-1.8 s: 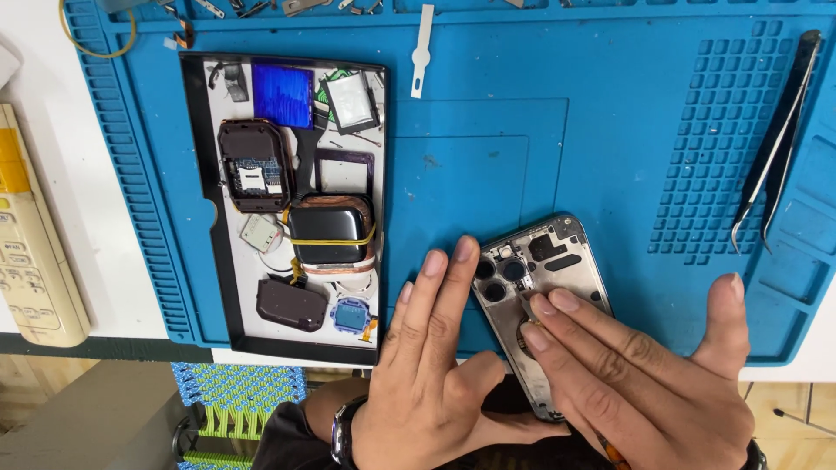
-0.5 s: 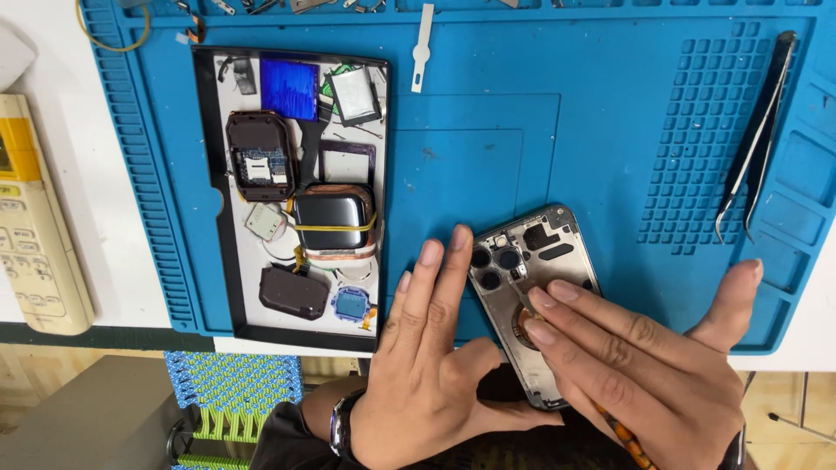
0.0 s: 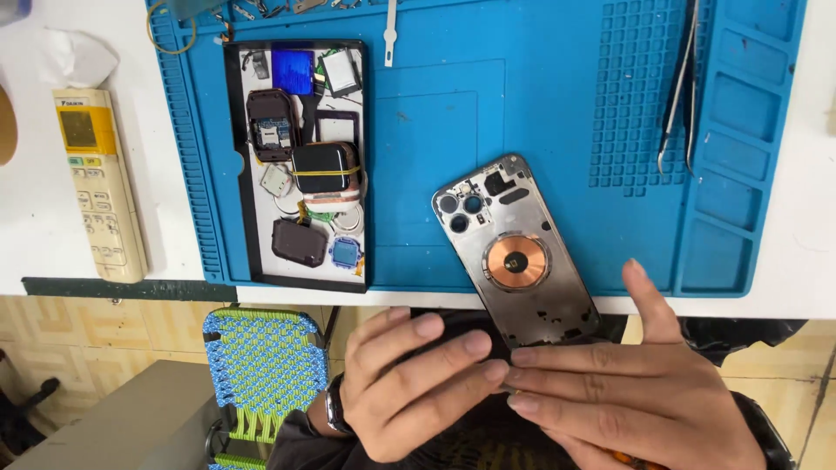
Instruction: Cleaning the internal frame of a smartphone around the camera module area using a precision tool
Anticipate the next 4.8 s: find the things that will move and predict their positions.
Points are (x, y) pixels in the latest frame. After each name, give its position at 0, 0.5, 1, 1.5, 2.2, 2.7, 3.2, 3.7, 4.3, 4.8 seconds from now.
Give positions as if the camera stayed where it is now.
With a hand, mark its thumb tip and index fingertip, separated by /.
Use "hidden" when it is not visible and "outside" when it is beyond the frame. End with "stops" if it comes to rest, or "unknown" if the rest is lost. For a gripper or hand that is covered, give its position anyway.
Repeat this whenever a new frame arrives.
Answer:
precision knife with orange patterned handle: (607, 452) (782, 438) (636, 406) (562, 298) (543, 279) (538, 278) (547, 281) (545, 282) (543, 274) (542, 274)
left hand: (482, 380)/(502, 369) outside (659, 456)/(644, 440) (536, 366)/(451, 320) (502, 332)/(459, 320) (531, 354)/(449, 326) (540, 359)/(456, 322) (541, 361)/(455, 317) (534, 350)/(459, 322) (504, 333)/(462, 326)
right hand: (515, 398)/(505, 397) (793, 463)/(759, 379) (566, 335)/(562, 335) (514, 262)/(489, 230) (506, 244)/(478, 220) (502, 243)/(477, 225) (510, 248)/(486, 224) (512, 239)/(485, 220) (518, 245)/(487, 223) (516, 259)/(494, 228)

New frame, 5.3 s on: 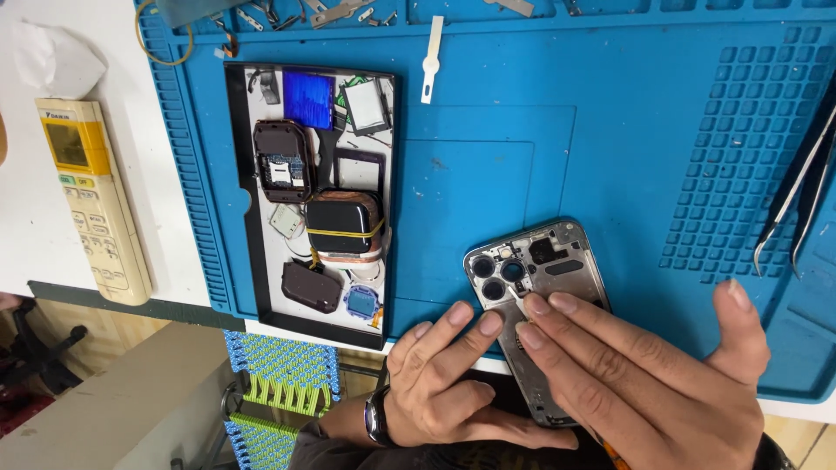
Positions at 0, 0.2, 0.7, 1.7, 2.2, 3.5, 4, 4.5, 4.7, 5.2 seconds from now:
precision knife with orange patterned handle: (583, 411) (580, 406) (579, 407) (573, 400) (571, 403) (568, 394) (568, 418) (561, 382) (558, 382) (553, 380)
left hand: (516, 428)/(482, 400) (509, 423)/(483, 396) (515, 424)/(487, 393) (513, 423)/(486, 394) (567, 440)/(478, 400) (488, 406)/(480, 394) (545, 465)/(479, 381) (481, 357)/(471, 387) (477, 369)/(473, 380) (479, 378)/(477, 383)
right hand: (546, 414)/(535, 317) (535, 433)/(547, 308) (510, 458)/(553, 302) (489, 461)/(563, 285) (492, 460)/(563, 284) (552, 366)/(518, 352) (514, 372)/(507, 347) (524, 343)/(510, 320) (529, 341)/(510, 316) (517, 330)/(507, 319)

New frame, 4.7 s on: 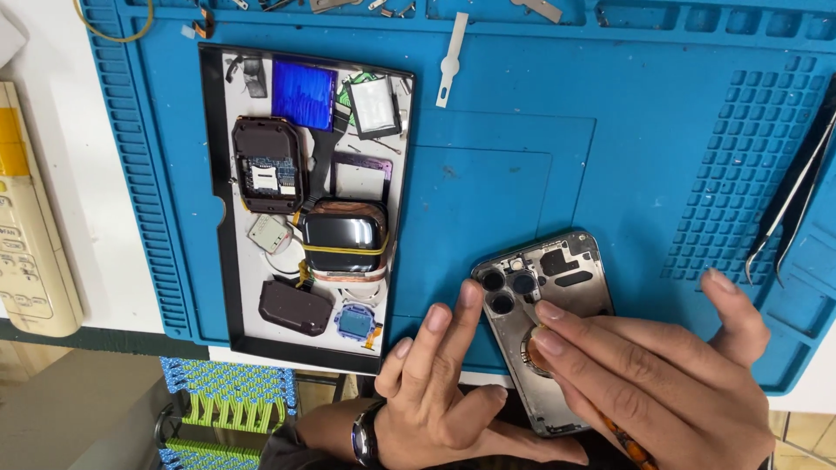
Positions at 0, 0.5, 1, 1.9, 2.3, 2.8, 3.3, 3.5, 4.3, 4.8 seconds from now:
precision knife with orange patterned handle: (594, 407) (590, 406) (598, 409) (593, 415) (593, 416) (585, 407) (569, 401) (571, 403) (595, 418) outside
left hand: (498, 394)/(485, 402) (502, 404)/(488, 405) (496, 389)/(490, 401) (493, 400)/(490, 398) (502, 405)/(490, 401) (488, 382)/(486, 402) (477, 376)/(475, 399) (480, 378)/(477, 397) (491, 414)/(492, 403) outside
right hand: (558, 364)/(537, 338) (547, 354)/(534, 342) (562, 363)/(544, 349) outside/(589, 317) (557, 445)/(556, 347) outside/(583, 325) outside/(572, 313) (506, 464)/(584, 299) (565, 387)/(560, 359) outside

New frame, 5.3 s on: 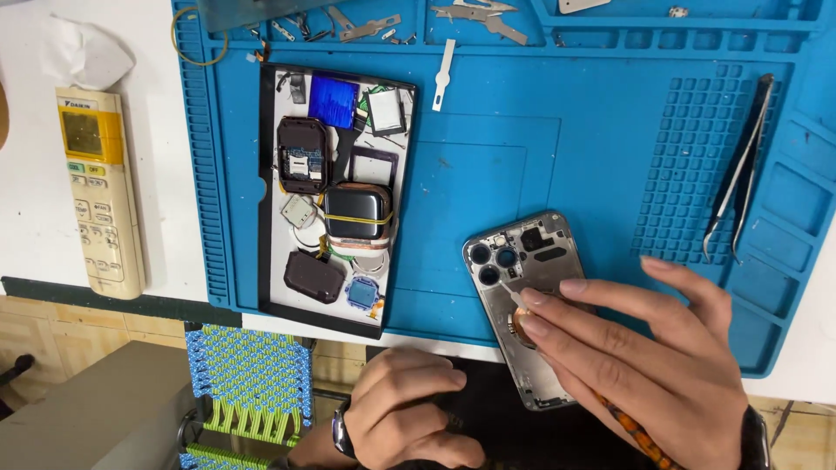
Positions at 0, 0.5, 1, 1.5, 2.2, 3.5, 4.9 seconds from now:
precision knife with orange patterned handle: (594, 392) (573, 354) (567, 345) (560, 344) (557, 341) (556, 341) (550, 338)
left hand: (482, 438)/(436, 418) (527, 332)/(457, 350) (530, 331)/(458, 340) (524, 328)/(460, 341) (523, 334)/(462, 345) (522, 325)/(460, 337) (522, 324)/(455, 341)
right hand: (539, 332)/(522, 315) (530, 310)/(512, 290) (531, 316)/(512, 279) (540, 320)/(518, 287) (529, 331)/(511, 287) (531, 317)/(517, 283) (522, 316)/(507, 277)

